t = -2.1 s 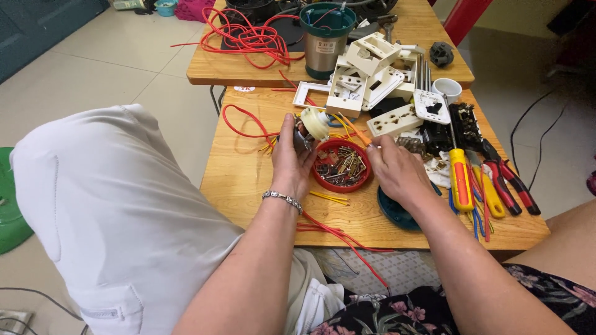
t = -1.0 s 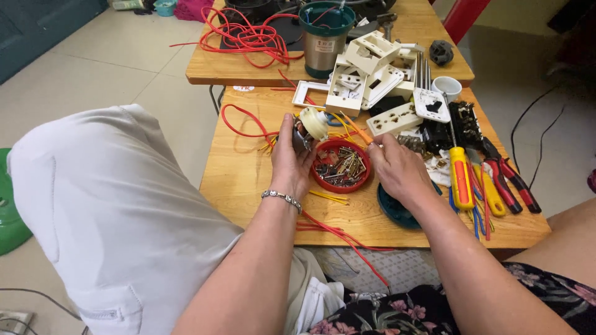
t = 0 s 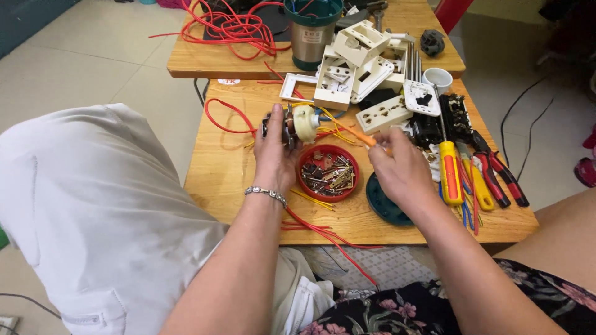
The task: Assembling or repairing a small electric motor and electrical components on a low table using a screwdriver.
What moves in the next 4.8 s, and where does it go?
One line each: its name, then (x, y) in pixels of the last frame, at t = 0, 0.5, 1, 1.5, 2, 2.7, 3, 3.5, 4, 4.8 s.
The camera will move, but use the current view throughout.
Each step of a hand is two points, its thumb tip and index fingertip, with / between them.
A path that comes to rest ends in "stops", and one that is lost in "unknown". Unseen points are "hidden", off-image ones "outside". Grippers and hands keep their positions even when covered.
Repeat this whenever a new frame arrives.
small electric motor with cream plastic gear housing: (294, 125) (297, 134) (300, 133) (290, 135) (296, 139) (298, 140) (299, 140) (299, 140) (298, 138) (305, 137)
small orange screwdriver: (364, 138) (360, 164) (358, 159) (357, 167) (355, 165) (343, 174) (346, 171) (345, 171) (346, 154) (351, 165)
round teal plastic cover: (396, 196) (406, 190) (416, 182) stops
left hand: (278, 101)/(274, 114) (292, 105)/(290, 115) (303, 106)/(287, 116) (274, 106)/(284, 117) (284, 112)/(291, 121) (284, 113)/(291, 120) (285, 114)/(292, 120) (285, 113)/(292, 120) (286, 111)/(293, 120) (302, 114)/(286, 117)
right hand: (372, 151)/(375, 144) (371, 167)/(359, 178) (364, 168)/(358, 183) (362, 175)/(362, 170) (358, 170)/(361, 166) (348, 179)/(347, 175) (349, 177)/(351, 171) (348, 177)/(350, 170) (356, 165)/(350, 169) (354, 163)/(353, 176)

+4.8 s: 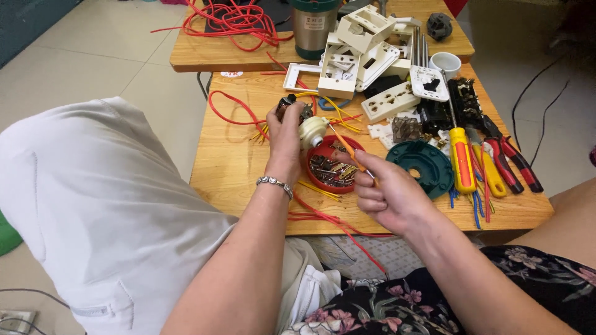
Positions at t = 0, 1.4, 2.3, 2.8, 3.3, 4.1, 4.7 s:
right hand: (355, 149)/(354, 163) (357, 152)/(356, 158) (355, 168)/(355, 146) (350, 169)/(349, 153) (350, 160)/(353, 146) (349, 161)/(349, 152) (355, 159)/(352, 150)

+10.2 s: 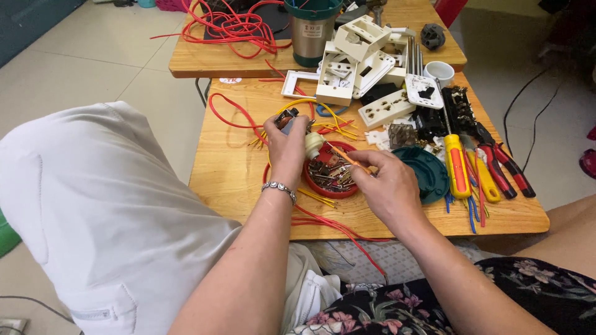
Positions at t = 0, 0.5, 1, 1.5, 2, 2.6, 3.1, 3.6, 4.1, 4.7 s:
left hand: (307, 115)/(281, 115) (307, 115)/(282, 115) (308, 113)/(282, 115) (308, 112)/(282, 113) (306, 113)/(280, 110) (314, 114)/(283, 110) (315, 114)/(283, 109) (295, 107)/(273, 115) (301, 109)/(279, 113) (308, 109)/(281, 110)

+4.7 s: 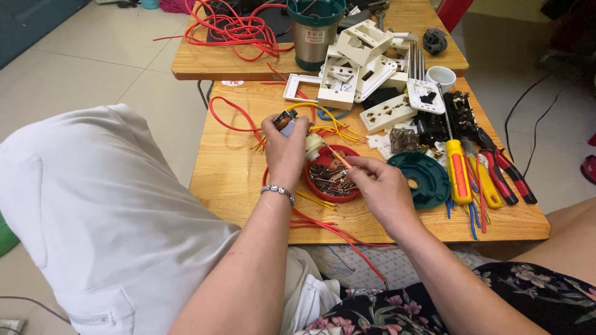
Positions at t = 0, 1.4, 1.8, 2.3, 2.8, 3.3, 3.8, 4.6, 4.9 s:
left hand: (309, 115)/(282, 115) (310, 120)/(282, 116) (309, 117)/(280, 117) (303, 114)/(276, 118) (295, 107)/(275, 117) (276, 108)/(291, 118) (296, 103)/(279, 121) (302, 111)/(277, 120) (310, 115)/(282, 117)
right hand: (350, 174)/(348, 164) (355, 180)/(354, 169) (350, 178)/(351, 170) (351, 177)/(350, 170) (347, 170)/(347, 164) (347, 167)/(341, 160) (350, 169)/(342, 167) (348, 161)/(343, 167) (344, 161)/(341, 168)

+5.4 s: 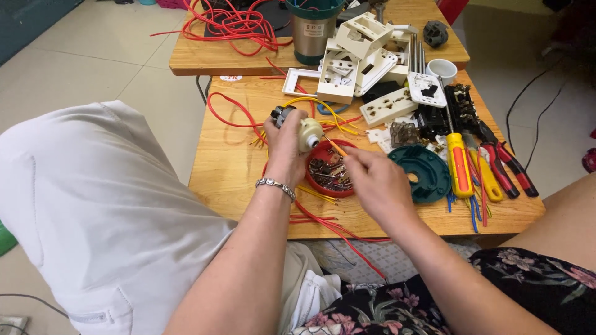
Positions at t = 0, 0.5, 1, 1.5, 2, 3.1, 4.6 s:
small orange screwdriver: (344, 154) (344, 156) (347, 161) (347, 160) (344, 163) (346, 169) (347, 161)
right hand: (348, 160)/(345, 152) (345, 167)/(340, 150) (349, 176)/(340, 152) (349, 173)/(346, 154) (343, 172)/(347, 159) (346, 167)/(343, 156) (345, 172)/(348, 158)

